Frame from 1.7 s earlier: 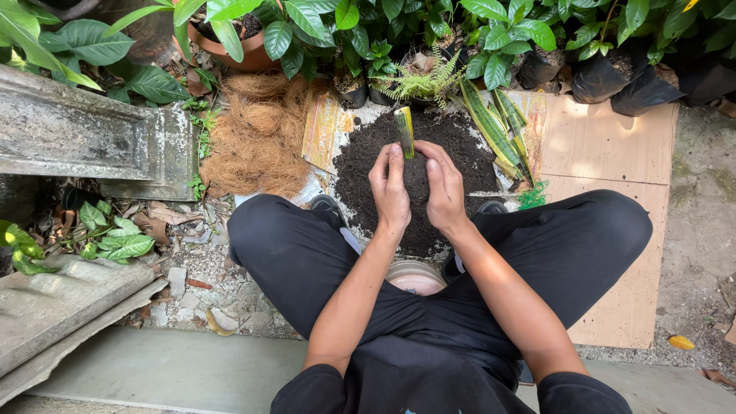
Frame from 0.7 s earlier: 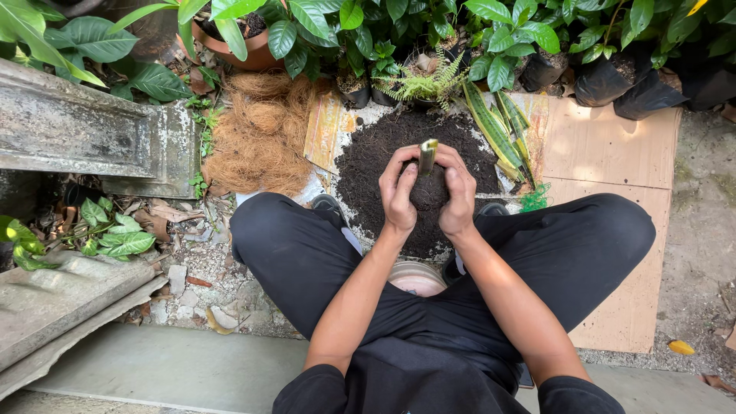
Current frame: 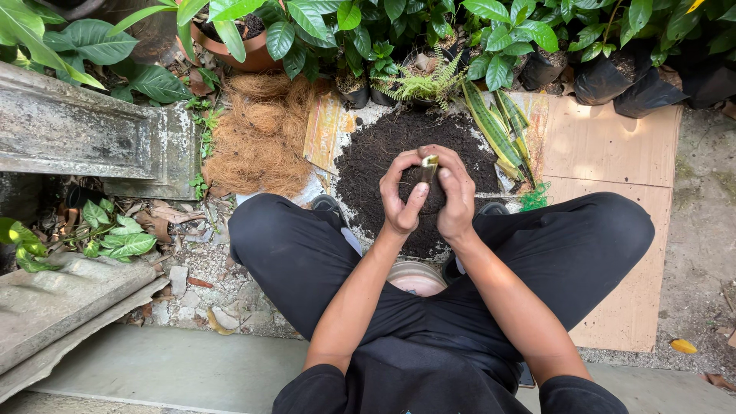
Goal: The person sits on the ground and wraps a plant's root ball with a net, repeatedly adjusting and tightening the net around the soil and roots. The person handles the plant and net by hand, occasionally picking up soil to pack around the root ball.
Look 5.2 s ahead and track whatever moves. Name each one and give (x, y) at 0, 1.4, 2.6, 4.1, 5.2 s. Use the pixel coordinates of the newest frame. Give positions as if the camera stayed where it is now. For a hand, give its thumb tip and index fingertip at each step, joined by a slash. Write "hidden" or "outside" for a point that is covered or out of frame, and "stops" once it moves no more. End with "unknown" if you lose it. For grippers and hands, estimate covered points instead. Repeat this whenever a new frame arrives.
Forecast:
soil ball with snake plant cutting: (422, 186) (420, 171) (424, 184) (411, 164) (400, 165)
left hand: (427, 185)/(426, 158) (398, 150)/(419, 151) (416, 178)/(423, 155) (402, 149)/(410, 142) (378, 154)/(392, 147)
right hand: (444, 172)/(427, 155) (410, 175)/(420, 143) (432, 175)/(423, 155) (435, 133)/(428, 130) (392, 198)/(386, 194)

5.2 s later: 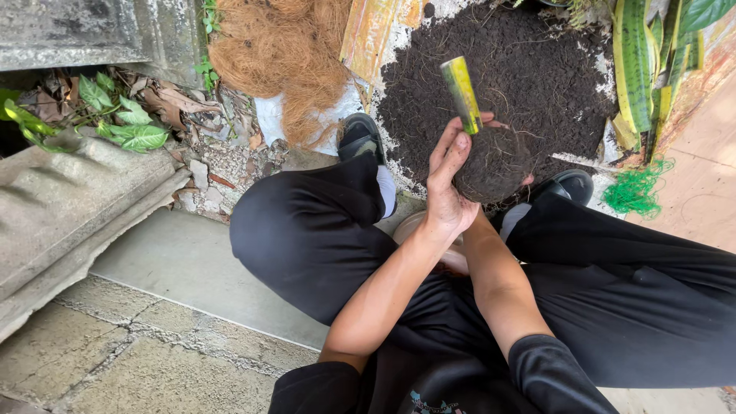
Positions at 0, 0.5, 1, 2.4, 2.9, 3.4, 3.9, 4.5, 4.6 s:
soil ball with snake plant cutting: (489, 158) (472, 161) (473, 154) (481, 171) (492, 174) (491, 181) stops
left hand: (462, 134)/(485, 119) (445, 132)/(463, 129) (440, 124)/(477, 128) (451, 128)/(495, 122) (500, 153)/(504, 135) (486, 150)/(502, 140) (486, 152)/(500, 137) (474, 153)/(502, 140) (472, 142)/(500, 135)
right hand: (457, 146)/(451, 136) (455, 132)/(447, 127) (515, 110)/(496, 103) (500, 175)/(521, 136) (518, 163)/(511, 115) (518, 165)/(519, 119) (505, 185)/(512, 135) (519, 179)/(512, 142) (510, 187)/(511, 146)

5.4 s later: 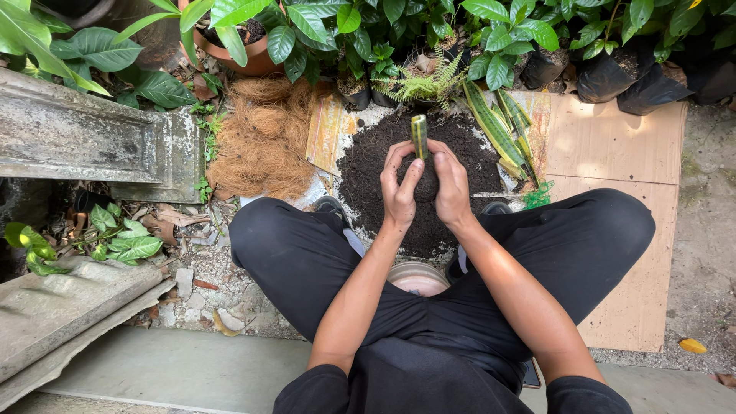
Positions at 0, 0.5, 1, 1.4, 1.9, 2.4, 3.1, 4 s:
left hand: (419, 164)/(421, 151) (429, 175)/(425, 156) (406, 160)/(416, 152) (404, 156)/(415, 149) (403, 157)/(415, 152) (401, 155)/(416, 155) (397, 152)/(413, 151) (412, 179)/(418, 162)
right hand: (438, 158)/(421, 144) (437, 159)/(424, 144) (427, 163)/(418, 147) (432, 160)/(416, 146) (434, 164)/(420, 149) (411, 175)/(415, 148) (418, 170)/(415, 147) (426, 177)/(417, 155)

